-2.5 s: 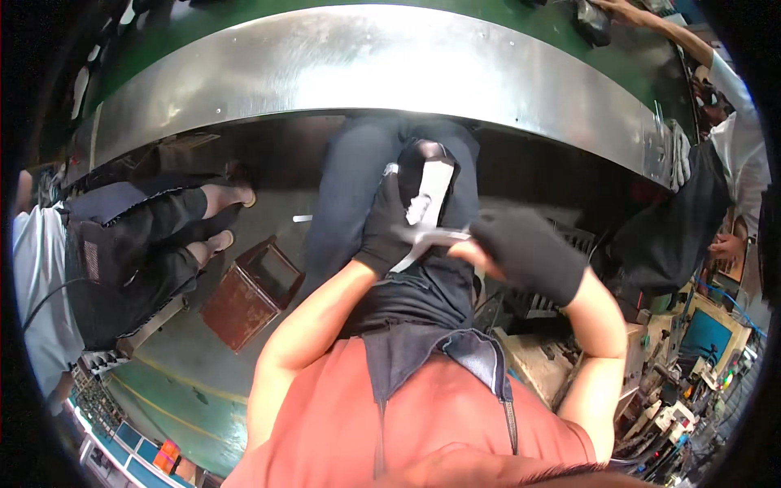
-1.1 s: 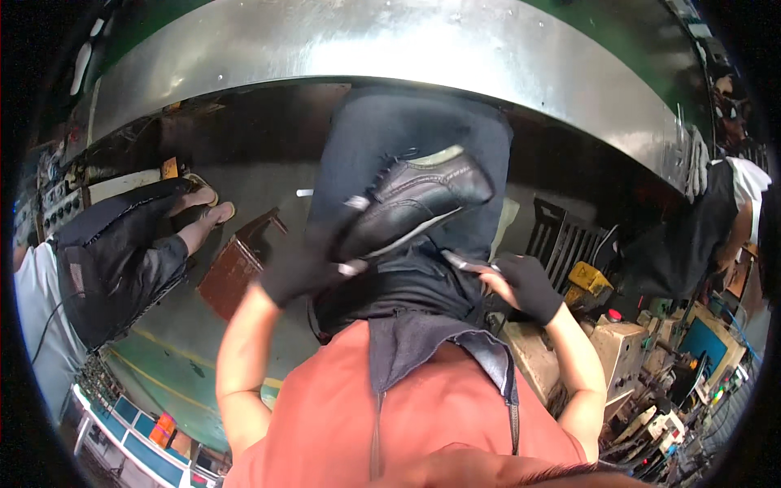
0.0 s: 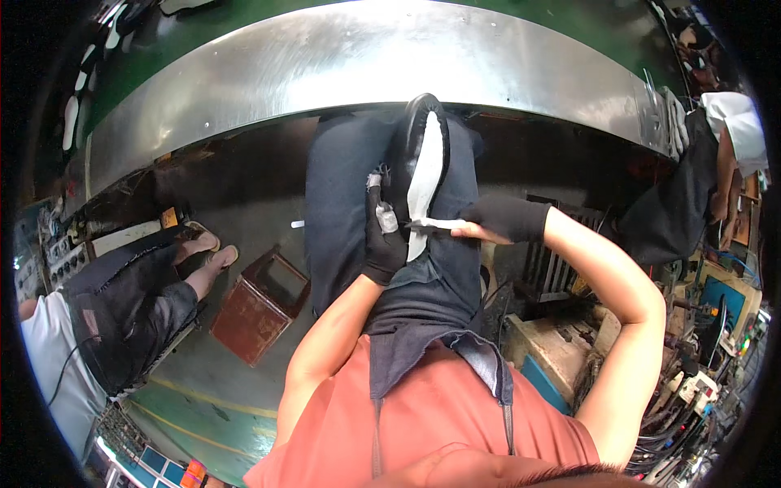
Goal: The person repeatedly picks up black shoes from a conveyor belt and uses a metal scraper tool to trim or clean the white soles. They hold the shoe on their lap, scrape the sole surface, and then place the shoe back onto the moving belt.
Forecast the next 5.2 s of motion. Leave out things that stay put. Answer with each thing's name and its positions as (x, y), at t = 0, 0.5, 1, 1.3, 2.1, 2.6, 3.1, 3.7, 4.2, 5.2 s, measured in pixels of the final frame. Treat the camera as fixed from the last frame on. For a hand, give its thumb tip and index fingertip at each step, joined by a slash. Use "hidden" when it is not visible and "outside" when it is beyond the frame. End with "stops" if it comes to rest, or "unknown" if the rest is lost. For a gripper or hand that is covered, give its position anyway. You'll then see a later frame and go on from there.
metal pincer-like scraper tool: (437, 224) (397, 257) (441, 199) (431, 198) (455, 197) (459, 181) (413, 231) (448, 154) (469, 186) (477, 202)
black shoe with white sole: (421, 174) (407, 172) (423, 176) (415, 172) (415, 180) (412, 179) (418, 181) (411, 188) (453, 1) outside
left hand: (405, 211)/(379, 181) (378, 189)/(404, 178) (385, 165)/(417, 168) (386, 174)/(392, 162) (392, 175)/(409, 165) (409, 166)/(405, 160) (428, 217)/(416, 167) (426, 221)/(405, 165) outside outside
right hand: (457, 238)/(476, 238) (425, 276)/(442, 254) (464, 216)/(475, 222) (449, 213)/(465, 204) (469, 222)/(481, 225) (471, 199)/(488, 203) (436, 228)/(456, 214) (470, 172)/(470, 201) (477, 196)/(453, 218) (479, 209)/(451, 219)

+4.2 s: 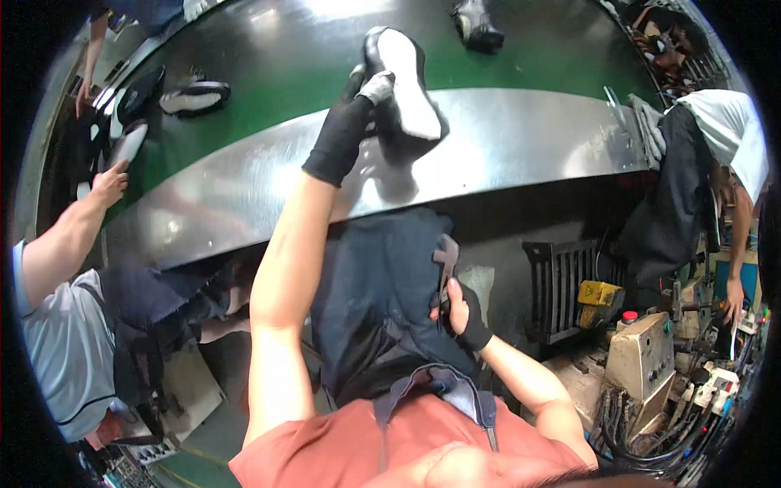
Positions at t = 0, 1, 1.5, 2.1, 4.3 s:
black shoe with white sole: (403, 85) (429, 17) stops
black shoe with white sole: (195, 98) (219, 64) (285, 43) (264, 80) (384, 341)
left hand: (388, 98)/(390, 86) (230, 100)/(205, 87) (300, 76)/(284, 86) (258, 131)/(297, 118) (337, 336)/(390, 307)
right hand: (453, 279)/(436, 301) (458, 289)/(436, 301) (455, 285)/(435, 298) (453, 280)/(433, 291) (425, 393)/(426, 376)

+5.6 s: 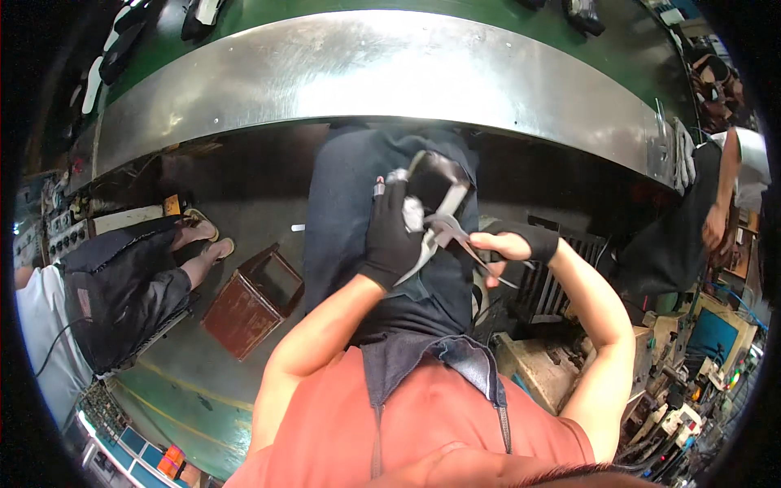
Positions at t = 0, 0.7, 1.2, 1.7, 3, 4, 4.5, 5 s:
metal pincer-like scraper tool: (461, 239) (452, 261) (413, 297) (504, 263) (380, 343) (440, 223) (414, 261) (469, 243)
black shoe with white sole: (430, 210) (419, 222) (429, 215) (364, 235) (405, 190) (419, 200) (417, 200) (422, 206)
left hand: (425, 211)/(404, 177) (390, 262)/(384, 243) (419, 279)/(392, 232) (375, 230)/(343, 177) (388, 209)/(387, 187) (408, 200)/(398, 179) (419, 255)/(407, 180) (419, 201)/(412, 185)
right hand: (471, 237)/(477, 250) (458, 279)/(461, 289) (432, 314)/(446, 296) (501, 286)/(504, 296) (402, 319)/(415, 295) (459, 240)/(476, 235) (436, 270)/(453, 254) (479, 269)/(482, 278)

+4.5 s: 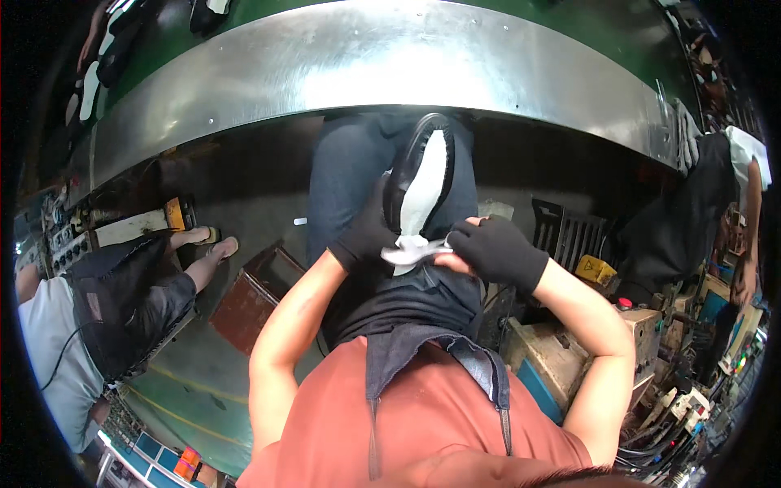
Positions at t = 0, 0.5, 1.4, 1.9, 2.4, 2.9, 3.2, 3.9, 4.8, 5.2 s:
metal pincer-like scraper tool: (420, 253) (475, 232) (450, 236) (446, 242) (437, 244) (442, 233) (470, 235) (418, 189) hidden hidden
black shoe with white sole: (421, 189) (433, 194) outside stops
black shoe with white sole: (210, 13) (210, 13) (210, 13) (210, 13) outside (315, 58) (461, 189) (428, 187) (395, 204) (389, 201)
left hand: (424, 246)/(409, 170) (422, 191)/(414, 174) (486, 19)/(494, 17) (356, 133)/(356, 109) outside (221, 75)/(227, 48) (412, 179)/(420, 145) (376, 104)/(430, 143) (406, 262)/(433, 237) (393, 250)/(422, 201)
right hand: (442, 260)/(458, 244) (486, 259)/(489, 267) (459, 243)/(437, 261) (453, 249)/(431, 275) (449, 252)/(432, 282) (451, 243)/(431, 267) (476, 248)/(453, 267) (417, 219)/(407, 231) (419, 324)/(421, 304) (411, 299)/(402, 272)

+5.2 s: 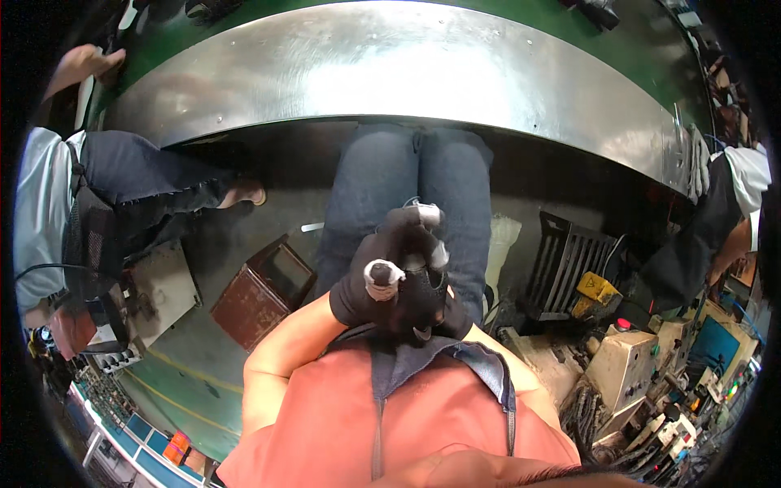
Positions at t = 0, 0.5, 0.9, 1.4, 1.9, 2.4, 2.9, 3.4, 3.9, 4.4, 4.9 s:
metal pincer-like scraper tool: hidden (459, 207) (469, 212) (478, 244) (450, 258) (430, 312) (421, 336) (471, 308) (458, 260) (443, 260) (422, 252)
black shoe with white sole: (415, 271) (427, 222) (429, 222) (451, 206) (428, 226) (439, 218) (431, 221) (387, 262) (437, 213) (425, 197) (413, 198)
left hand: (403, 276)/(434, 222) (429, 216)/(407, 188) (422, 242)/(400, 207) (444, 207)/(425, 175) (412, 281)/(387, 241) (433, 268)/(411, 231) (430, 289)/(399, 230) (349, 303)/(341, 245) (423, 256)/(401, 215) (398, 235)/(380, 205) (389, 200)/(411, 193)
right hand: (414, 310)/(406, 283) (453, 233)/(442, 253) (478, 233)/(473, 244) (495, 249)/(499, 263) (460, 274)/(467, 274) (446, 318)/(452, 304) (434, 335)/(447, 314) (486, 321)/(492, 313) (476, 279)/(485, 286) (456, 276)/(476, 281) (439, 267)/(451, 259)

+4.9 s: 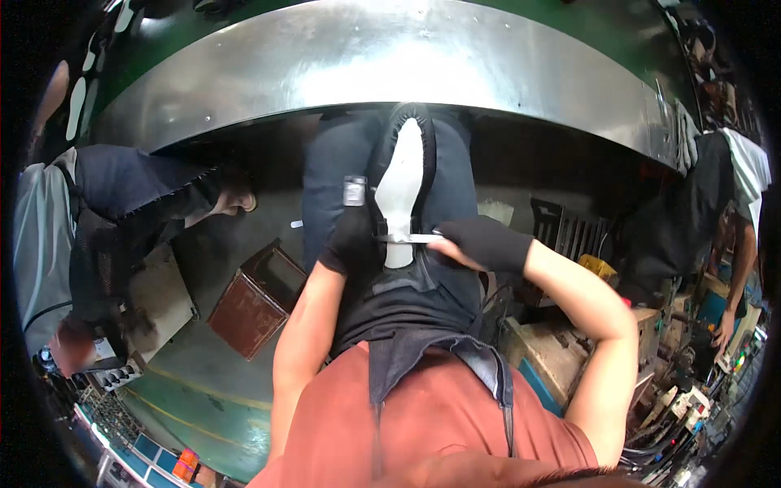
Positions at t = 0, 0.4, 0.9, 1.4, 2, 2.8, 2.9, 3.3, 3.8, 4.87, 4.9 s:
metal pincer-like scraper tool: (415, 238) (432, 216) (409, 299) (467, 224) (468, 238) (455, 226) (452, 226) (446, 233) (453, 220) (430, 191) (425, 192)
black shoe with white sole: (402, 183) (427, 185) (423, 188) (425, 193) (420, 193) outside stops
black shoe with white sole: hidden outside outside outside outside outside outside outside outside (430, 179) (428, 178)
left hand: (378, 188)/(400, 181) (396, 170)/(436, 182) (429, 241)/(409, 173) (418, 196)/(420, 180) (427, 233)/(395, 167) outside outside outside (266, 45)/(294, 39) (405, 114)/(443, 138) (402, 116)/(443, 139)
right hand: (433, 251)/(445, 244) (449, 242)/(462, 234) (429, 284)/(446, 263) (481, 252)/(487, 258) (472, 249)/(451, 269) (465, 234)/(442, 253) (463, 233)/(440, 252) (455, 241)/(432, 255) (461, 227)/(435, 251) (446, 213)/(422, 230) (446, 202)/(420, 221)

